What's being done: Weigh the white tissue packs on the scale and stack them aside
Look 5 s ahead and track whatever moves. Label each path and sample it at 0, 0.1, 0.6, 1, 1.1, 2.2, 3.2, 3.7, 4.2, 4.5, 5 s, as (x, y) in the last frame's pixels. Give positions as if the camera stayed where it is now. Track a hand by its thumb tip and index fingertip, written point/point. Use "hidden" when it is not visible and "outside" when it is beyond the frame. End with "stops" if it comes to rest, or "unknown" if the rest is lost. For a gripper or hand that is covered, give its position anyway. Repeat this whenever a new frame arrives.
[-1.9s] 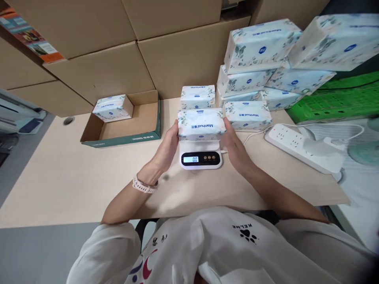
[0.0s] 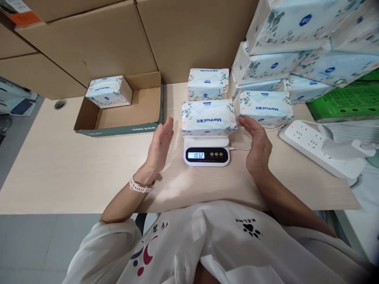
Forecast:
white floral tissue pack: (208, 118) (208, 118) (208, 118) (208, 118) (208, 118) (164, 93) (103, 111) stops
white floral tissue pack: (264, 108) (264, 108) (264, 108) (264, 108) (264, 108) (264, 108) (264, 108) (264, 108) (215, 114) (210, 122) (210, 123)
left hand: (161, 121)/(172, 115) (161, 121)/(173, 116) (162, 122)/(173, 116) (162, 121)/(173, 116) (162, 121)/(173, 116) (126, 99)/(141, 82) (178, 91)/(180, 84) (256, 100)/(240, 111) (184, 120)/(195, 114) (187, 131)/(191, 122) (151, 118)/(165, 115)
right hand: (259, 133)/(245, 117) (259, 132)/(245, 117) (259, 132)/(244, 118) (259, 133)/(244, 118) (259, 133)/(243, 119) (183, 133)/(192, 90) (301, 92)/(293, 81) (297, 101)/(284, 100) (240, 128)/(238, 114) (235, 130)/(234, 120) (290, 128)/(283, 109)

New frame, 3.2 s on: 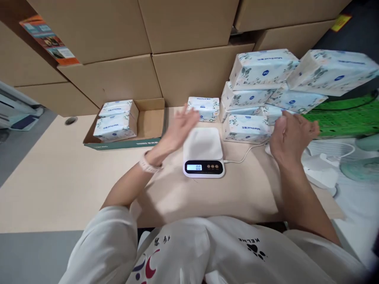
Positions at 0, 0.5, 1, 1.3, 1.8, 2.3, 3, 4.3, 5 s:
white floral tissue pack: (246, 128) (246, 128) (211, 132) (208, 138) (208, 139) (208, 139) (208, 139) (205, 135) (148, 112)
left hand: (184, 115)/(184, 110) (243, 123)/(232, 130) (188, 136)/(196, 132) (189, 145)/(192, 139) (160, 135)/(171, 133) (160, 136)/(169, 134) (162, 136)/(172, 135) (186, 139)/(188, 128) (148, 128)/(142, 107)
right hand: (273, 118)/(268, 110) (273, 124)/(265, 122) (232, 143)/(230, 133) (229, 145)/(228, 137) (270, 143)/(264, 130) (269, 143)/(262, 130) (272, 143)/(263, 130) (221, 143)/(217, 138) (160, 120)/(157, 112)

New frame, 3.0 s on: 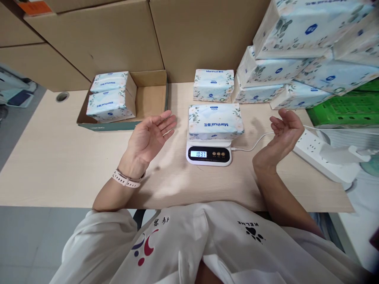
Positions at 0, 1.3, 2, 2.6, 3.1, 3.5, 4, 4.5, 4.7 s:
white floral tissue pack: (215, 121) (211, 117) (144, 86) stops
white floral tissue pack: (214, 84) (214, 84) (214, 84) (214, 84) (211, 86) (215, 105) (215, 115) stops
left hand: (161, 116)/(172, 114) (189, 121)/(192, 108) (145, 106)/(137, 79) (178, 78)/(175, 68) (190, 63)/(205, 76) (190, 102)/(203, 101) (171, 110)/(182, 104) (159, 103)/(175, 101) (159, 101)/(174, 103)
right hand: (296, 129)/(285, 112) (230, 127)/(224, 120) (158, 97)/(155, 86) (202, 80)/(204, 67) (229, 82)/(223, 74) (242, 121)/(242, 102) (282, 127)/(279, 109) (279, 125)/(268, 115) (280, 125)/(267, 115)

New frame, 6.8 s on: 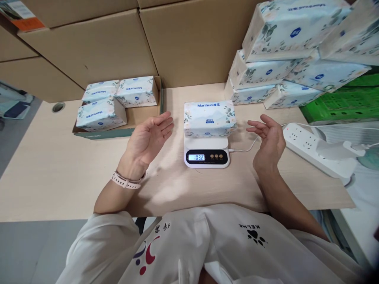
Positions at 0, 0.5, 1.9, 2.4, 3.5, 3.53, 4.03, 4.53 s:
white floral tissue pack: (209, 119) (209, 119) (127, 82) (129, 115) (134, 111) stops
white floral tissue pack: (294, 29) (294, 29) (294, 29) (294, 29) (294, 29) (294, 29) (289, 27) (254, 53)
left hand: (164, 119)/(171, 115) (166, 120)/(172, 117) (108, 90)/(110, 87) (111, 107)/(95, 94) (138, 74)/(133, 65) (137, 64)/(138, 59) unknown
right hand: (276, 127)/(259, 117) (273, 126)/(253, 119) (154, 106)/(154, 80) (139, 107)/(150, 109) (170, 95)/(166, 79) (187, 89)/(185, 68) (340, 16)/(338, 2) (285, 87)/(284, 57)

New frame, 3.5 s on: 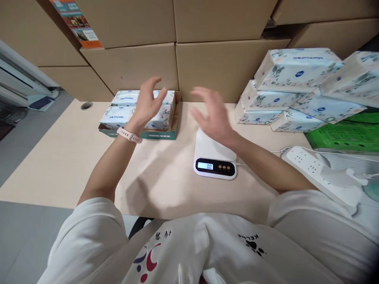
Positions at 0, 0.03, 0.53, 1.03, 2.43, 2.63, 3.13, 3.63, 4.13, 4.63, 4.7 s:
white floral tissue pack: (298, 69) (298, 69) (297, 66) (268, 85) (222, 134) stops
right hand: (193, 108)/(192, 95) (210, 104)/(210, 89) (339, 64)/(338, 53) (293, 113)/(293, 91) (288, 152)/(273, 140) (291, 153)/(273, 140) (292, 151)/(272, 141) (293, 150)/(272, 141) (298, 150)/(275, 141) (301, 151)/(275, 141) (303, 152)/(275, 141)

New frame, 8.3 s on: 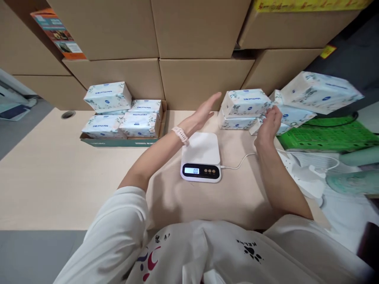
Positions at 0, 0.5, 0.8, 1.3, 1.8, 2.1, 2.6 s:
white floral tissue pack: (246, 103) (233, 102) (206, 135) (204, 139) stops
right hand: (276, 108)/(264, 105) (253, 117)/(244, 112) (228, 153)/(220, 140) (263, 147)/(249, 139) (271, 144)/(242, 135) stops

